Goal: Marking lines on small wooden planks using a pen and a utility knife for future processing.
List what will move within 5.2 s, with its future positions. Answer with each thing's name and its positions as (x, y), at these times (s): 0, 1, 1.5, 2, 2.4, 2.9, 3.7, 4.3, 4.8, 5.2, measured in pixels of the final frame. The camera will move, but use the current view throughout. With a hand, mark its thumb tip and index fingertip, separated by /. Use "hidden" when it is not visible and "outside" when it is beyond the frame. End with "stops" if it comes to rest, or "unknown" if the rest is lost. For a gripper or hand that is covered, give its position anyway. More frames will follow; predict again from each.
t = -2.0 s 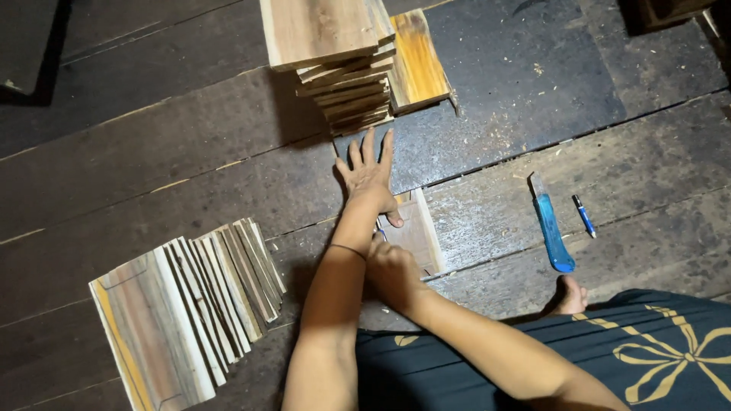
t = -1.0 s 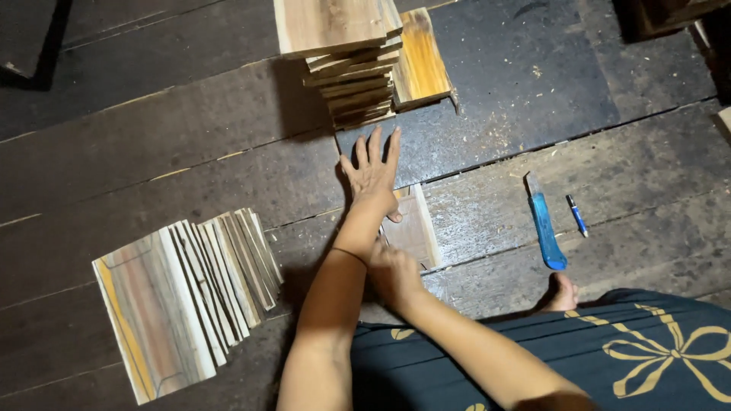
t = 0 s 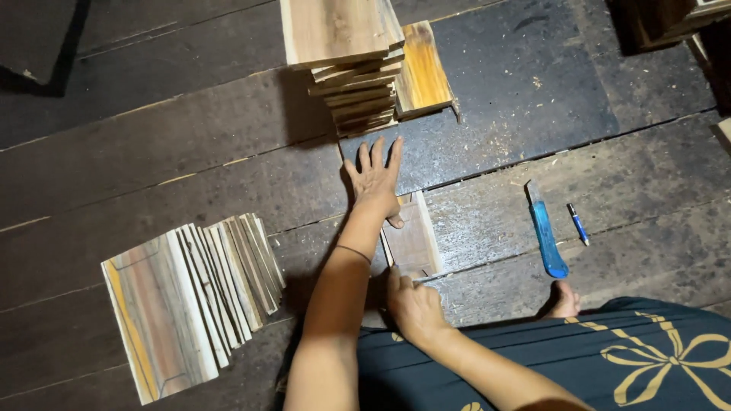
blue marking pen: hidden hidden (461, 237) (445, 210) (390, 202) hidden hidden (441, 279) (417, 282) hidden
small plank with narrow orange streak: (425, 233) (425, 236) (424, 231) (421, 234) (426, 257) (425, 242) stops
left hand: (397, 223)/(397, 138) (399, 230)/(398, 143) (405, 226)/(410, 213) (417, 274)/(409, 236) (419, 274)/(409, 241) (417, 271)/(407, 236) (416, 269)/(406, 237) (407, 268)/(413, 241) (407, 266)/(413, 240) (405, 261)/(410, 239)
right hand: (396, 290)/(399, 264) (407, 320)/(405, 315) (475, 244)/(468, 239) (455, 219)/(449, 212) (401, 208)/(400, 207) (396, 207)/(395, 204) (404, 198)/(406, 201) (453, 290)/(450, 280) (421, 291)/(421, 291) (415, 316)/(415, 313)

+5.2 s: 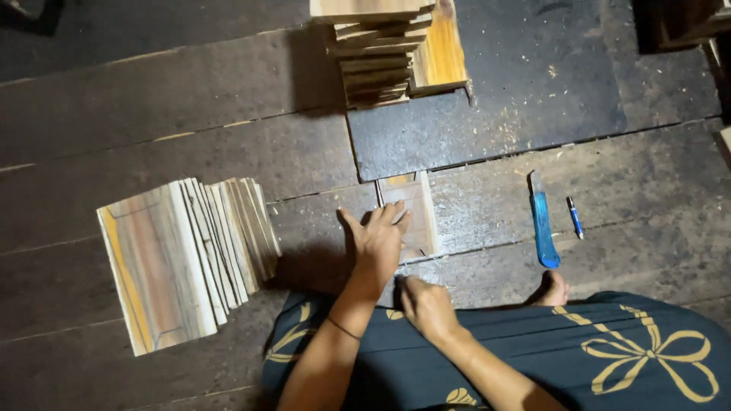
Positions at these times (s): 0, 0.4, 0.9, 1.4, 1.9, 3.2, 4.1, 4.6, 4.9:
thin brown lined template: (405, 218) (403, 220) (404, 217) (404, 214) (401, 216) (401, 208) (409, 201) (408, 206) (413, 202)
small plank with narrow orange streak: (424, 213) (422, 215) (422, 212) (421, 210) (419, 211) (418, 203) (424, 203) (424, 202) (426, 197)
left hand: (400, 236)/(408, 213) (400, 239)/(409, 216) (398, 236)/(410, 214) (396, 237)/(409, 211) (394, 239)/(405, 212) (394, 210)/(397, 203) (389, 192)/(414, 109) (390, 197)/(422, 108) (400, 194)/(399, 135)
right hand: (406, 291)/(406, 289) (413, 275)/(413, 264) (423, 269)/(428, 272) (409, 276)/(411, 277) (430, 280)/(434, 275) (430, 288)/(424, 263) (372, 203)/(368, 207) (394, 281)/(394, 277) (409, 239)/(416, 221)

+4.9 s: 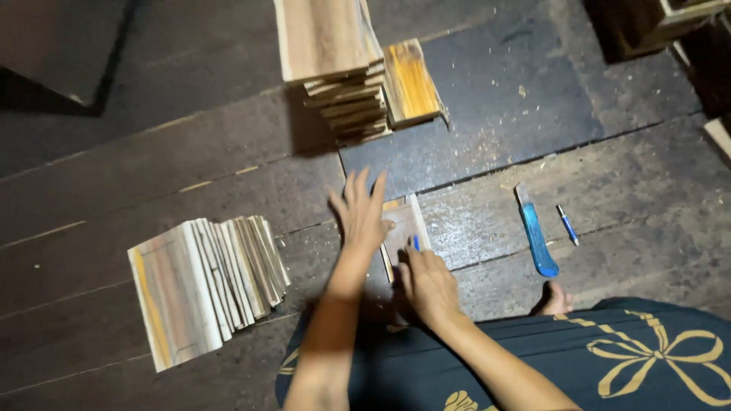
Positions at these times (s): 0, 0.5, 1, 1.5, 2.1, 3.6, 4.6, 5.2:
blue marking pen: (416, 244) (467, 224) (444, 258) (445, 335) (430, 330) (435, 305) (447, 270) (442, 73)
thin brown lined template: (400, 232) (469, 216) (474, 206) stops
small plank with narrow orange streak: (415, 226) (401, 234) (401, 238) (370, 290) (224, 290) (126, 277) (168, 277) (159, 296)
small plank with broad yellow patch: (411, 81) (411, 81) (411, 81) (411, 81) (411, 81) (411, 81) (411, 81) (410, 63)
left hand: (392, 226)/(383, 174) (392, 275)/(370, 248) (388, 264)/(368, 239) (368, 293)/(358, 263) (199, 342)/(200, 309) (78, 344)/(68, 319) (249, 280)/(161, 276) (388, 233)/(377, 213)
right hand: (403, 268)/(408, 250) (442, 251)/(455, 226) (423, 278)/(435, 251) (425, 355)/(433, 348) (416, 350)/(418, 323) (425, 319)/(427, 295) (435, 288)/(438, 265) (395, 116)/(438, 62)

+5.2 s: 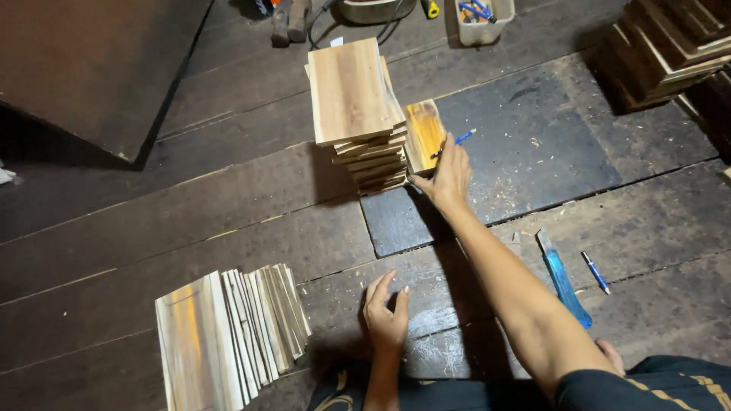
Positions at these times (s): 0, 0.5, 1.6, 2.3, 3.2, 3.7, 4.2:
blue marking pen: (455, 143) (482, 199) (488, 287) (498, 282) (496, 293) (477, 308) (455, 321)
small plank with broad yellow patch: (426, 136) (446, 186) (431, 338) (440, 336) (438, 339) (428, 323) (412, 316)
left hand: (406, 292)/(396, 273) (402, 294)/(392, 276) (438, 334)/(430, 333) (430, 345)/(417, 352) (417, 333)/(406, 350) (414, 318)/(393, 306) (394, 310)/(379, 288)
right hand: (411, 179)/(451, 134) (439, 224)/(473, 192) (467, 301)/(479, 284) (475, 293)/(492, 285) (472, 303)/(490, 294) (457, 323)/(473, 305) (438, 336)/(451, 321)

